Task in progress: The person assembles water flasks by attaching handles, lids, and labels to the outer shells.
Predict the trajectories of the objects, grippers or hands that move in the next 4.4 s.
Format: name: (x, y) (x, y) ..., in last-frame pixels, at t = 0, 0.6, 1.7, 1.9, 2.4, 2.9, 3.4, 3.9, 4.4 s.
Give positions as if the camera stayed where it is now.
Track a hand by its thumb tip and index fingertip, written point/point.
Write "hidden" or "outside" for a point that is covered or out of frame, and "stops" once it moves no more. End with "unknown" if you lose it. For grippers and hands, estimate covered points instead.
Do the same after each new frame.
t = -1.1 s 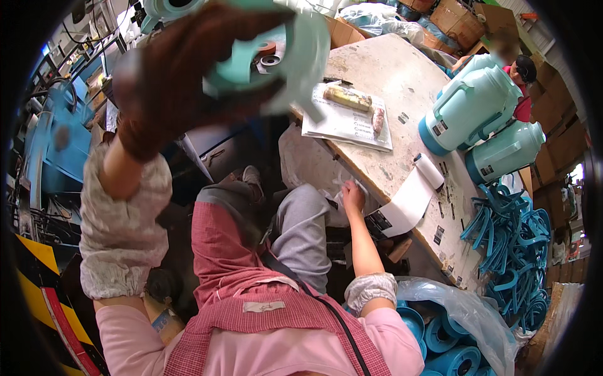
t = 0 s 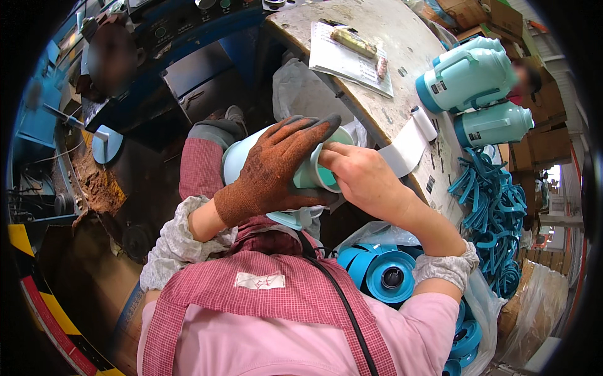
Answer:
mint green flask shell: (269, 169) (278, 121) (254, 159) (254, 161) (248, 163) (241, 170) (241, 162) (243, 141) (264, 157)
white label roll with trailing strip: (424, 124) (430, 131) (418, 106) (420, 112) stops
black and white label sticker: hidden hidden hidden (399, 136) (403, 132) (274, 213) (266, 213) hidden hidden
left hand: (322, 199)/(332, 123) (278, 46)/(277, 10) (249, 70)/(250, 78) (248, 72)/(248, 77) (222, 89)/(219, 73) (228, 235)/(230, 206) (194, 98)/(198, 82) (249, 44)/(230, 46) (299, 76)/(318, 61)
right hand: (333, 173)/(316, 160) (423, 116)/(427, 106) (416, 117)/(424, 112) (397, 134)/(410, 130) (402, 133)/(405, 133) (279, 209)/(274, 182) (280, 185)/(287, 169) (379, 75)/(373, 67) (342, 47)/(344, 44)

